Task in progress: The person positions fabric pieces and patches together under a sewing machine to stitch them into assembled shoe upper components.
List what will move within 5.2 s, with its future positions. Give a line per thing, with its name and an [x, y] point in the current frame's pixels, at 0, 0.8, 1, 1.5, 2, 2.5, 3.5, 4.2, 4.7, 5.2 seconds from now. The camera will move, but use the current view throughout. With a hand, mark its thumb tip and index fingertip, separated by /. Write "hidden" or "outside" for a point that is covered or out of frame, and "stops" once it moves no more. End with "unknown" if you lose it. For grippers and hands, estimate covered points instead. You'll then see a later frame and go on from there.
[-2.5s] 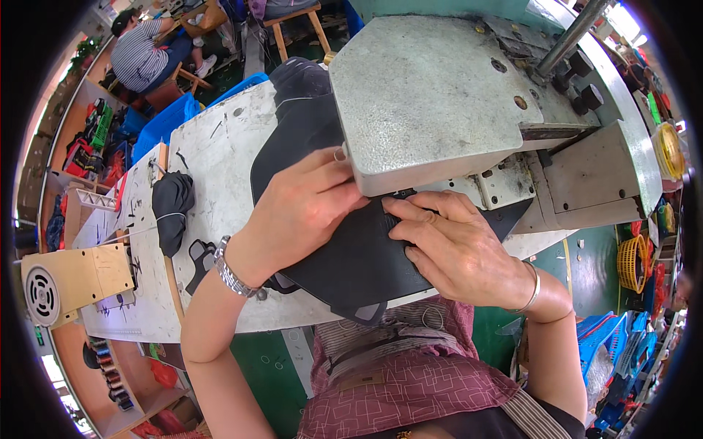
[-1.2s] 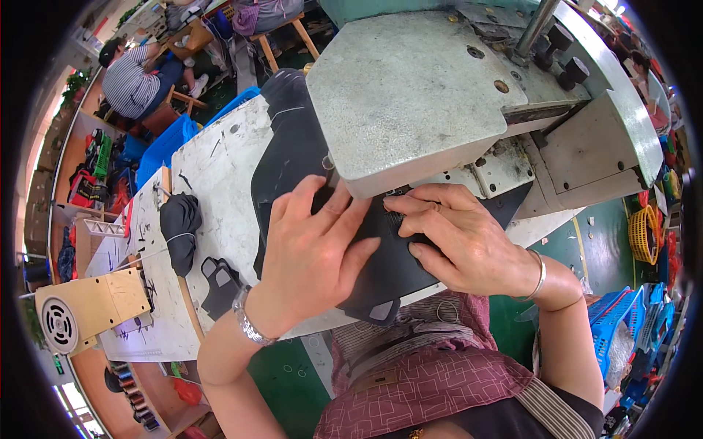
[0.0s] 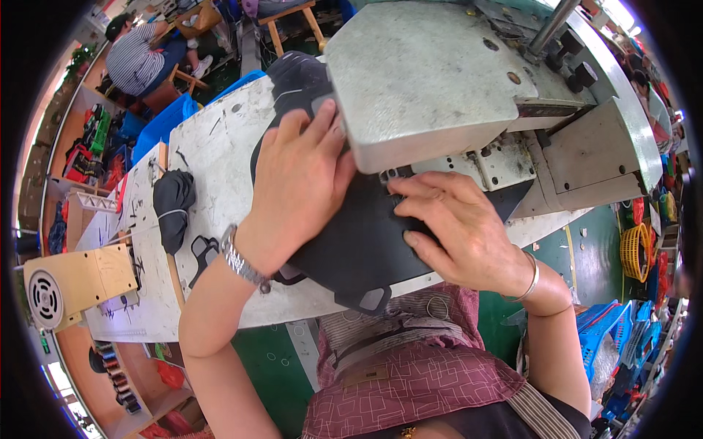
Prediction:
black fabric piece with grey patch: [311, 143] [272, 306] [337, 368] [216, 262] stops
black fabric piece with grey patch: [365, 300] [365, 300] [365, 300] [365, 300] [365, 300] [365, 300] [403, 255] [411, 237] [412, 234] [402, 210]
left hand: [348, 165]/[340, 128] [276, 316]/[279, 284] [321, 376]/[321, 366] [232, 274]/[224, 267] [173, 299]/[178, 299] [201, 293]/[201, 296] [382, 291]/[384, 235] [385, 258]/[392, 200] [385, 253]/[392, 198] [372, 235]/[381, 191]
right hand: [415, 233]/[410, 213] [339, 330]/[342, 331] [379, 283]/[379, 299] [383, 328]/[382, 322] [249, 301]/[225, 277] [317, 338]/[289, 326] [454, 261]/[445, 246] [462, 239]/[453, 222] [459, 241]/[453, 227] [461, 221]/[453, 204]

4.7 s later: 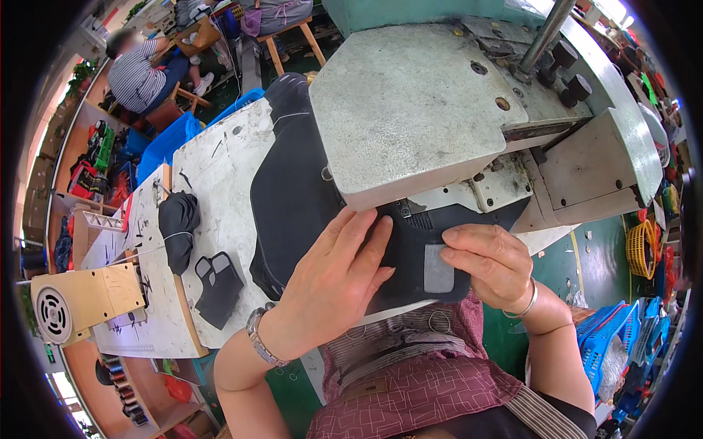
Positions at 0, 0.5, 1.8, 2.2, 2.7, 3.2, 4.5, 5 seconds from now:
black fabric piece with grey patch: [405, 259] [395, 237] [324, 195] [334, 211] [307, 187] [296, 205] [321, 176] [289, 307]
left hand: [381, 276]/[385, 224] [368, 260]/[374, 219] [359, 223]/[359, 199] [357, 235]/[361, 208] [354, 233]/[366, 210] [354, 234]/[363, 207] [343, 198]/[344, 168] [279, 335]/[288, 300]
right hand: [454, 262]/[446, 251] [455, 243]/[445, 228] [422, 253]/[402, 232] [414, 250]/[402, 232] [416, 251]/[408, 239] [416, 251]/[407, 236] [414, 255]/[404, 236] [387, 349]/[375, 339]

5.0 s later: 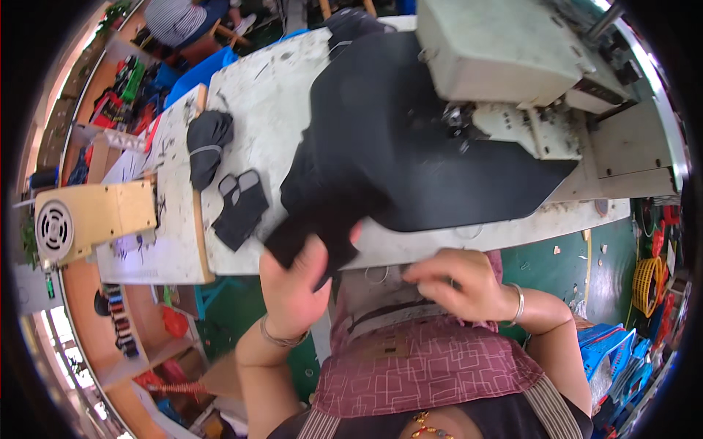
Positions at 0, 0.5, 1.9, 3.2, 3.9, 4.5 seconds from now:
black fabric piece with grey patch: [324, 225] [328, 273] [242, 203] stops
black fabric piece with grey patch: hidden [340, 208] [378, 239] [456, 190] [456, 178] [433, 159]
left hand: [315, 245]/[333, 206] [324, 291]/[321, 254] [376, 244]/[366, 210] [428, 210]/[435, 149] [431, 206]/[439, 143] [418, 178]/[420, 127]
right hand: [419, 288]/[411, 273] [368, 251]/[362, 267] [410, 258]/[411, 227] [498, 209]/[492, 185] [497, 202]/[495, 182] [493, 196]/[483, 170]

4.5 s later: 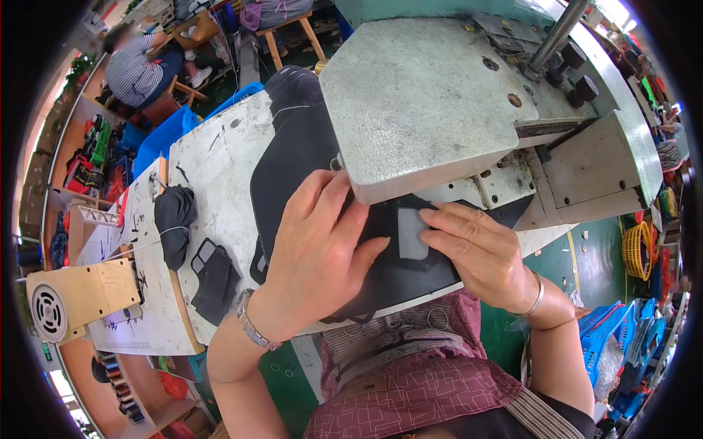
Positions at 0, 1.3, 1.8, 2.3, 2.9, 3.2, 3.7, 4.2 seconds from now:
black fabric piece with grey patch: [379, 233] [314, 184] [335, 218] [305, 178] [291, 190] [327, 223] [323, 218] [306, 176]
left hand: [370, 249]/[363, 202] [357, 217]/[359, 198] [360, 239]/[368, 202] [354, 224]/[371, 202] [352, 219]/[361, 195] [362, 241]/[369, 201] [363, 228]/[362, 195] [353, 203]/[352, 172]
right hand: [448, 252]/[432, 233] [428, 252]/[403, 230] [424, 248]/[407, 228] [421, 249]/[408, 235] [420, 245]/[407, 231] [424, 246]/[409, 234] [425, 254]/[415, 244] [421, 249]/[406, 230]

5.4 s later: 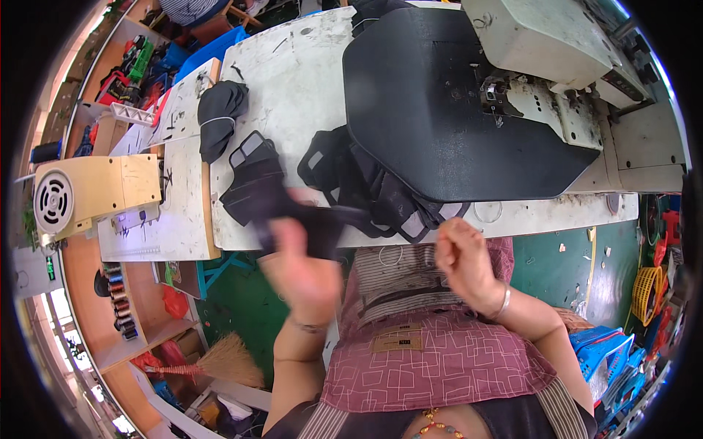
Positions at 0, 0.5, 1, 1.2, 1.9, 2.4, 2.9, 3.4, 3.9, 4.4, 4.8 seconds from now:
black fabric piece with grey patch: [302, 223] [247, 168] stops
black fabric piece with grey patch: hidden hidden [441, 214] [467, 300] [488, 160] [492, 159] [489, 140] [467, 123] [433, 81] [421, 82] [431, 99]
left hand: [275, 219]/[270, 193] [427, 211]/[437, 197] [439, 200]/[443, 187] [442, 311]/[458, 314] [484, 202]/[474, 119] [477, 197]/[477, 117] [475, 181]/[473, 106] [458, 150]/[457, 86] [455, 111]/[462, 70] [447, 117]/[460, 95] [446, 132]/[465, 104]
right hand: [445, 226]/[438, 242] [450, 280]/[455, 271] [477, 223]/[473, 212] [517, 303]/[517, 302] [538, 182]/[534, 161] [543, 179]/[538, 163] [539, 160]/[539, 148] [528, 167]/[525, 145] [508, 171]/[493, 142] [502, 158]/[495, 133] [504, 159]/[501, 137]

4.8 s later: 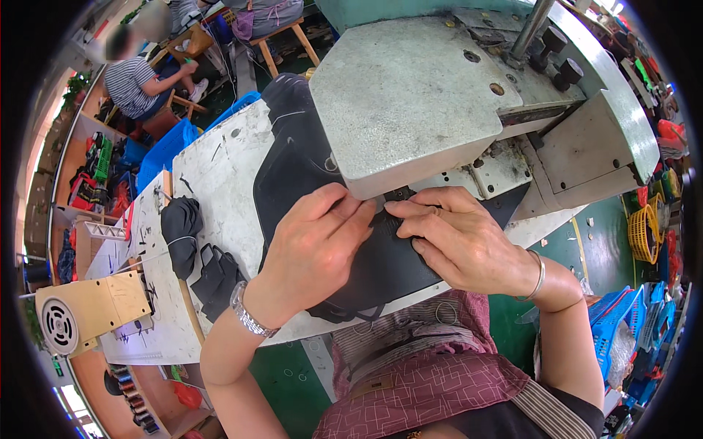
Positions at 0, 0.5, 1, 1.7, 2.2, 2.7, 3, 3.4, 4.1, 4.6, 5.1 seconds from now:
black fabric piece with grey patch: [335, 214] [304, 187] [334, 217] [313, 181] [336, 210] [346, 217] [348, 276] [277, 291] [219, 289] stops
left hand: [360, 236]/[368, 208] [352, 223]/[361, 198] [369, 239]/[369, 197] [354, 201]/[351, 175] [371, 304]/[367, 242] [364, 262]/[336, 197] [341, 314]/[322, 263] [273, 334]/[274, 299] [359, 294]/[349, 272] [374, 275]/[378, 255] [387, 261]/[386, 235]
right hand: [421, 243]/[409, 229] [420, 242]/[405, 225] [425, 245]/[414, 233] [420, 243]/[407, 228] [453, 291]/[450, 291] [395, 340]/[389, 339] [397, 334]/[392, 328] [342, 345]/[335, 336] [406, 305]/[406, 296] [400, 281]/[401, 261] [411, 258]/[412, 248]

